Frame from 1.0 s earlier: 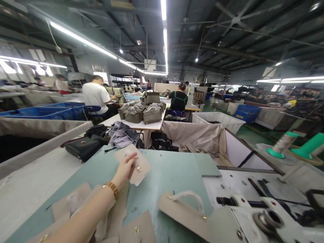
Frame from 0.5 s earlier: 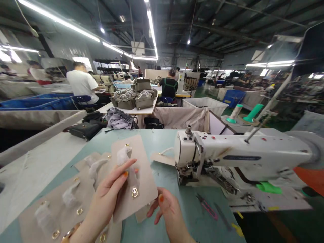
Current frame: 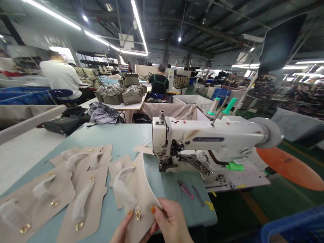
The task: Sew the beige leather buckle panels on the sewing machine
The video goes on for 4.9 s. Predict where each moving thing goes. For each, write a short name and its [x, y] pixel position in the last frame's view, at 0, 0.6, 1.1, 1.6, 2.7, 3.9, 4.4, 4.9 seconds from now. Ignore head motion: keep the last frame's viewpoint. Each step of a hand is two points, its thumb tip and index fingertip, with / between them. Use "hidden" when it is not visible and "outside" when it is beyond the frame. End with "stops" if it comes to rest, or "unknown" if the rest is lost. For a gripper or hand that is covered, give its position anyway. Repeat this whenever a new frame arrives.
beige leather buckle panel with wrapped handle: [136, 196] [140, 165] [145, 159] [146, 158] [142, 158] [137, 182] [141, 181] [141, 181]
left hand: [135, 208]/[143, 210] [144, 166]/[147, 167] [149, 158]/[150, 160] [148, 165]/[146, 174] [148, 165]/[140, 173] [161, 174]/[162, 189] [149, 163]/[151, 166] [133, 139]/[134, 138]
right hand: [153, 207]/[149, 223] [158, 175]/[154, 185] [160, 168]/[155, 178] [158, 167]/[154, 177] [156, 164]/[149, 176] [160, 165]/[165, 180] [184, 185]/[184, 181] [194, 189]/[188, 187]

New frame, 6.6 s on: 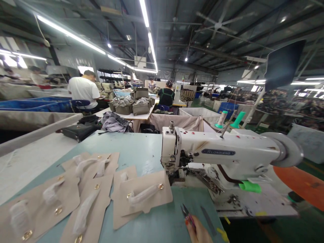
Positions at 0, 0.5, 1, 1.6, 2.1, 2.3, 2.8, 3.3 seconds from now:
beige leather buckle panel with wrapped handle: [145, 193] [145, 193] [145, 193] [138, 188] [139, 183] [140, 179] stops
pink thread snips: hidden [187, 214] [189, 200] stops

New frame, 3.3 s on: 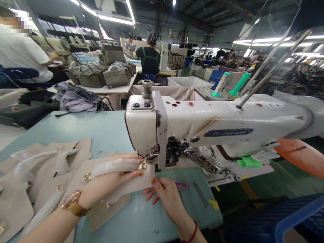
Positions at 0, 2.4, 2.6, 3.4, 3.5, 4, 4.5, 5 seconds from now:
beige leather buckle panel with wrapped handle: [116, 173] [118, 171] [116, 171] [115, 171] [115, 171] [112, 175] [122, 191] [123, 188]
left hand: [139, 170]/[141, 161] [143, 172]/[150, 173] [147, 166]/[144, 180] [148, 164]/[143, 177] [148, 163]/[143, 176] [148, 161]/[144, 174] [150, 164]/[153, 173] [142, 158]/[139, 153]
right hand: [154, 178]/[147, 189] [151, 164]/[150, 178] [153, 164]/[150, 177] [155, 171]/[153, 182] [155, 175]/[153, 185] [154, 181]/[151, 191] [161, 179]/[158, 183] [147, 169]/[139, 167]

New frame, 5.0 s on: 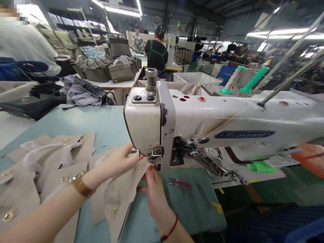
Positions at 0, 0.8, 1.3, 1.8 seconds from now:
beige leather buckle panel with wrapped handle: [124, 186] [133, 208] [146, 207] [141, 213]
left hand: [144, 157]/[140, 151] [155, 164]/[153, 165] [132, 178]/[134, 165] [150, 190]/[152, 181]
right hand: [149, 168]/[141, 165] [151, 171]/[156, 183] [155, 188]/[160, 202] [158, 197]/[155, 210]

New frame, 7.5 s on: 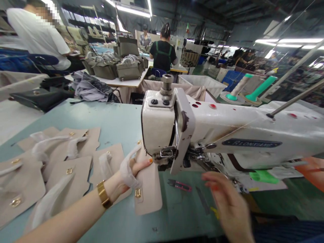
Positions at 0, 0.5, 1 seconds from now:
right hand: [198, 187]/[190, 183] [154, 171]/[154, 183] [155, 169]/[156, 181]

